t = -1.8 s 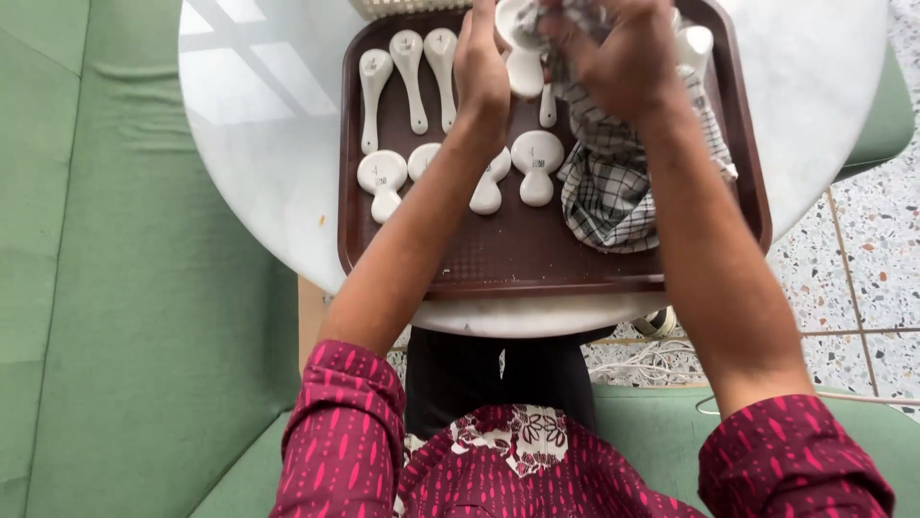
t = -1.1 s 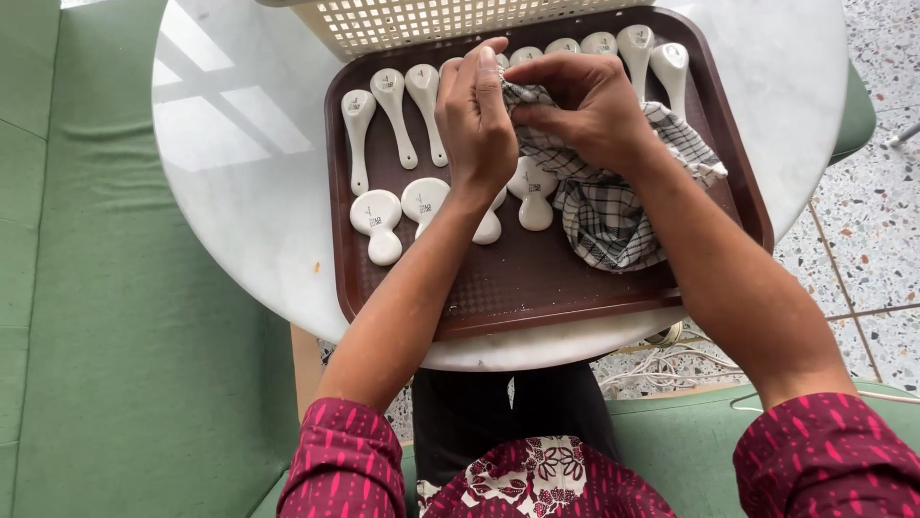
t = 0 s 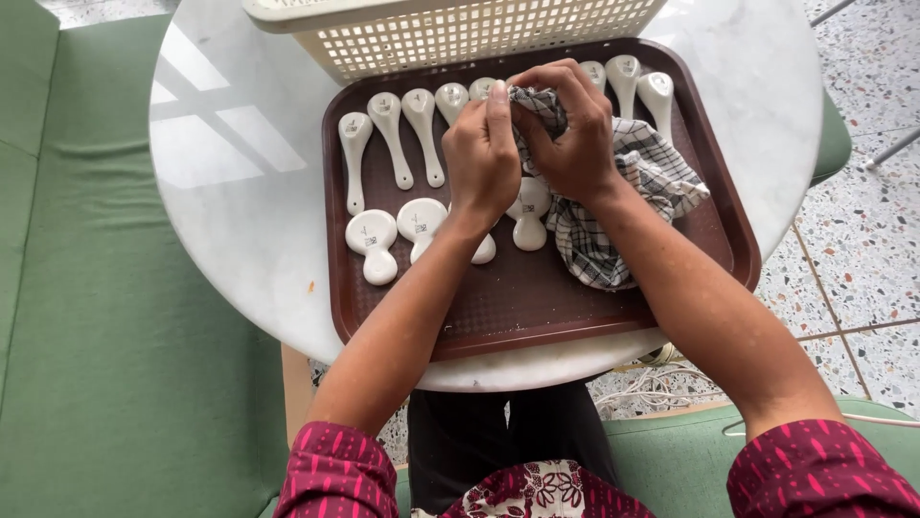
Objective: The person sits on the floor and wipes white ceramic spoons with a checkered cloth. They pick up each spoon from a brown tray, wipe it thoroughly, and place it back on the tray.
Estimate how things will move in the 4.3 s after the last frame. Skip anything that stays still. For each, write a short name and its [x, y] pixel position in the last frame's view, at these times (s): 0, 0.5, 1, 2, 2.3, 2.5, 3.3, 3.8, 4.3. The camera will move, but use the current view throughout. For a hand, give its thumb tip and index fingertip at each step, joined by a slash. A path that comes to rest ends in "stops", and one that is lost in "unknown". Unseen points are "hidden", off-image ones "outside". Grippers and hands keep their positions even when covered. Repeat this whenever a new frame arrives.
white ceramic round-bowled spoon: [502, 91] [495, 94] [487, 97] [486, 115] hidden hidden hidden [486, 99] [504, 89]
checkered cloth: [615, 199] [613, 201] [595, 209] [598, 210] [597, 209] [596, 208] [609, 204] [611, 207] [602, 206]
left hand: [497, 88]/[524, 126] [484, 99]/[498, 76] [500, 97]/[489, 79] [493, 96]/[505, 92] [498, 96]/[513, 107] [501, 100]/[518, 105] [502, 95]/[524, 89] [471, 91]/[509, 90] [484, 99]/[516, 80]
right hand: [515, 100]/[518, 84] [508, 101]/[518, 96] [505, 130]/[499, 119] [503, 134]/[505, 126] [510, 111]/[514, 91] [517, 101]/[526, 93] [517, 109]/[520, 93] [496, 130]/[487, 100] [502, 113]/[502, 102]

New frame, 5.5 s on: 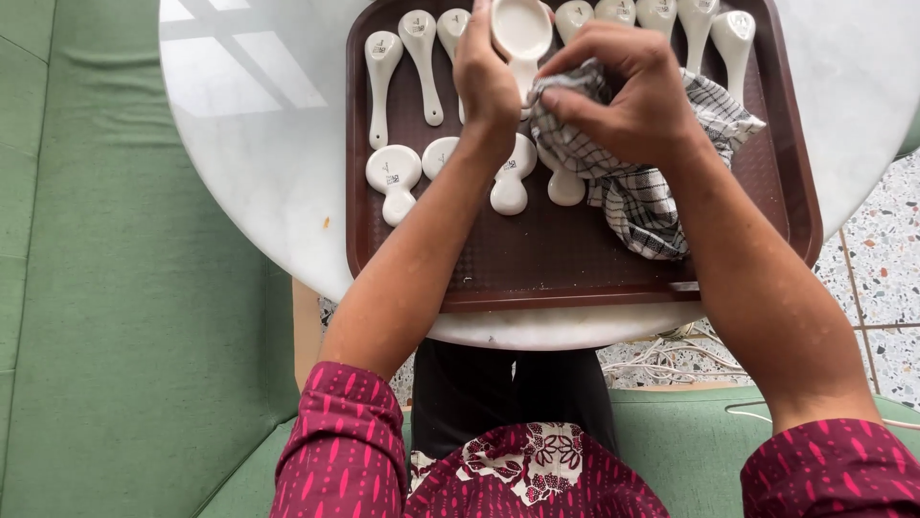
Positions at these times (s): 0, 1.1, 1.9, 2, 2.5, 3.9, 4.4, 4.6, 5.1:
white ceramic round-bowled spoon: [522, 40] [549, 23] [539, 11] [541, 10] [545, 11] [544, 24] [553, 24] [544, 19] [539, 19]
left hand: [481, 3]/[501, 47] outside [569, 1]/outside [573, 10]/outside [579, 14]/outside [594, 30]/[528, 8] [596, 31]/[531, 5] [593, 24]/[528, 2] [586, 12]/outside
right hand: [534, 102]/[542, 84] [566, 36]/[565, 14] [568, 35]/[564, 7] [572, 37]/[564, 23] [570, 15]/outside [579, 41]/outside [584, 46]/outside [579, 31]/outside [575, 36]/outside

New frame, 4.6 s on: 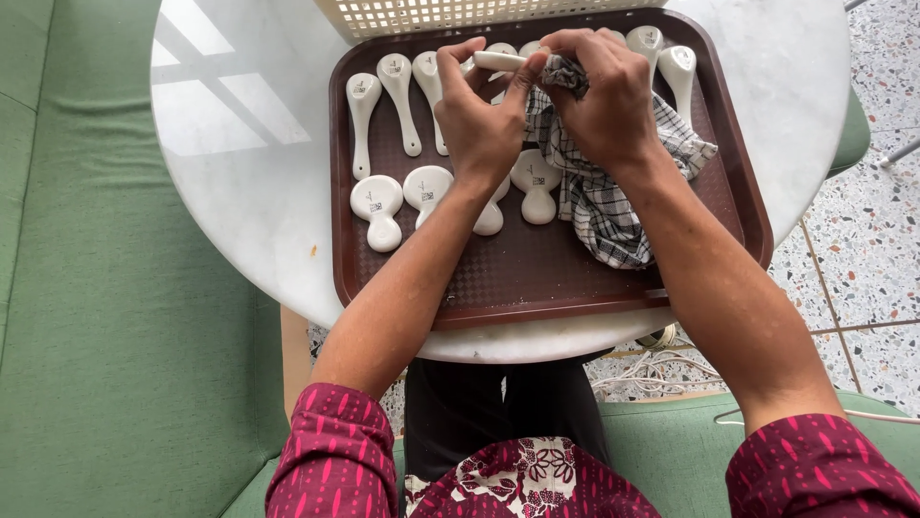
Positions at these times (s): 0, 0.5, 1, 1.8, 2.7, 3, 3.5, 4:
white ceramic round-bowled spoon: [506, 62] [501, 62] [505, 59] [483, 65] [513, 48] [555, 35] [541, 47] [496, 54]
checkered cloth: [611, 180] [609, 180] [608, 181] [603, 180] [607, 181] [604, 163] [600, 174] [601, 160]
left hand: [549, 65]/[491, 48] [541, 56]/[489, 43] [540, 60]/[492, 36] [496, 44]/[476, 40] [498, 46]/[498, 43] [575, 77]/[517, 6] [573, 78]/[509, 16] [471, 36]/[509, 36]
right hand: [539, 70]/[546, 43] [536, 74]/[535, 37] [531, 83]/[533, 24] [533, 87]/[524, 30] [533, 62]/[540, 42] [601, 23]/[599, 45] [584, 37]/[571, 64] [634, 27]/[645, 45]

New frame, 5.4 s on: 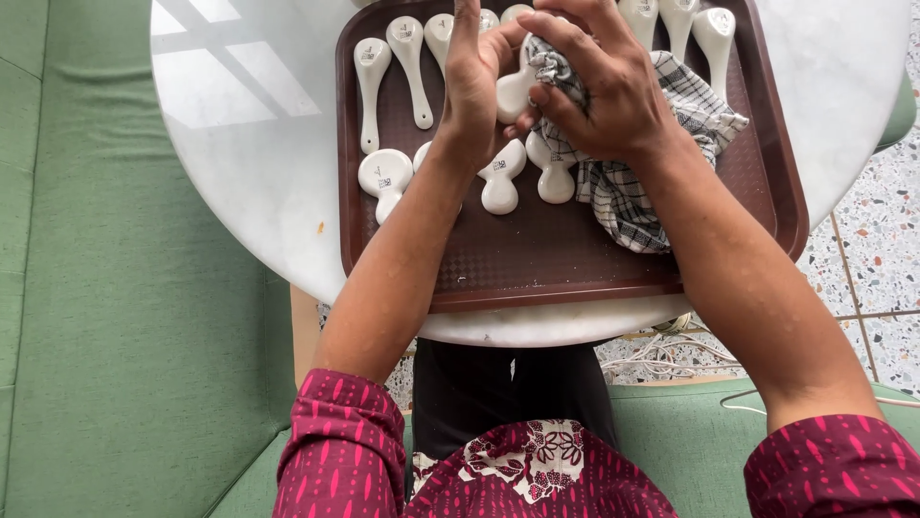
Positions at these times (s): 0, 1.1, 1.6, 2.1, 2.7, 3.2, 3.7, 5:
white ceramic round-bowled spoon: [519, 83] [537, 61] [543, 18] [556, 39] [499, 73] [539, 72] [550, 41] [547, 40]
left hand: outside/[570, 21] [491, 11]/[550, 1] outside [554, 32]/[562, 78] outside/[512, 12] outside/[548, 15] outside/[546, 11] [529, 2]/[565, 6]

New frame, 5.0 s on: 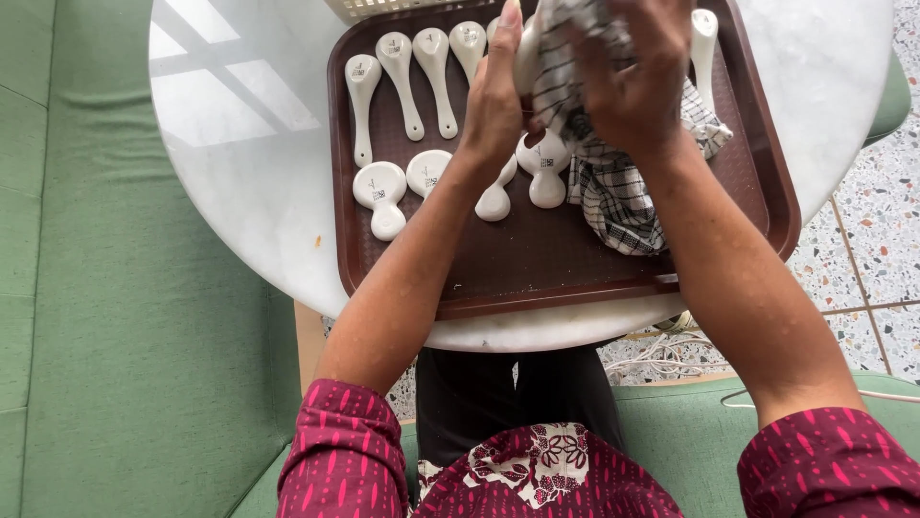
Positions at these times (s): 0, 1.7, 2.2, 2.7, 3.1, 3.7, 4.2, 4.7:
white ceramic round-bowled spoon: [529, 55] [527, 45] [505, 54] [501, 28] [491, 50] [544, 79] [496, 55] [498, 71]
left hand: [508, 20]/[545, 21] [486, 14]/[565, 68] [488, 19]/[555, 13] [478, 19]/[515, 89] [452, 12]/outside [533, 27]/[508, 103] [460, 4]/[535, 74] [470, 11]/[503, 89]

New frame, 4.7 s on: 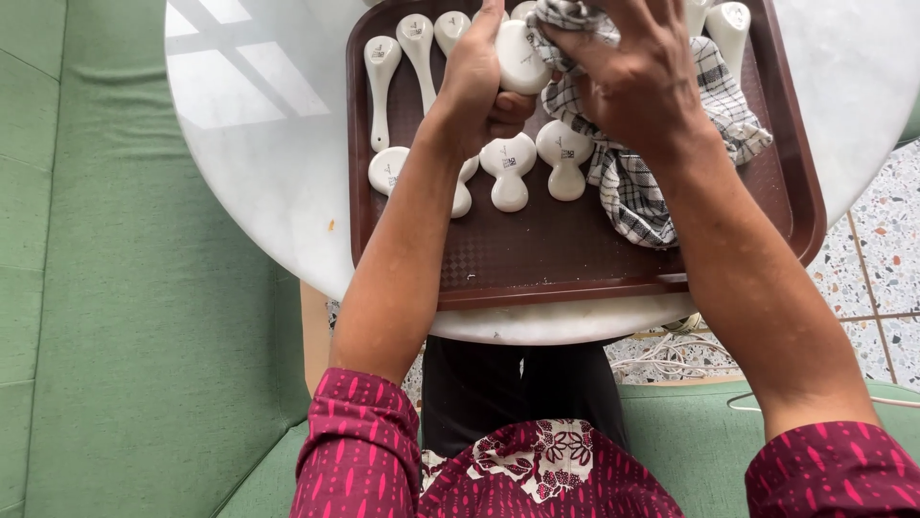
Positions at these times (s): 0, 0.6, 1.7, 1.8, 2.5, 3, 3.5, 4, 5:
white ceramic round-bowled spoon: [523, 55] [527, 62] [521, 21] [523, 21] [552, 26] [558, 33] outside outside outside
checkered cloth: [638, 148] [640, 150] [634, 152] [634, 152] [634, 150] [631, 150] [636, 131] [647, 140] [669, 127]
left hand: outside/[528, 74] outside/[548, 93] [545, 9]/[552, 7] [560, 10]/outside [603, 29]/[567, 25] [601, 41]/[565, 19] outside/[570, 0] [545, 6]/outside [532, 6]/[536, 48]
right hand: [556, 29]/[545, 21] [571, 42]/[547, 24] [592, 54]/[588, 45] unknown

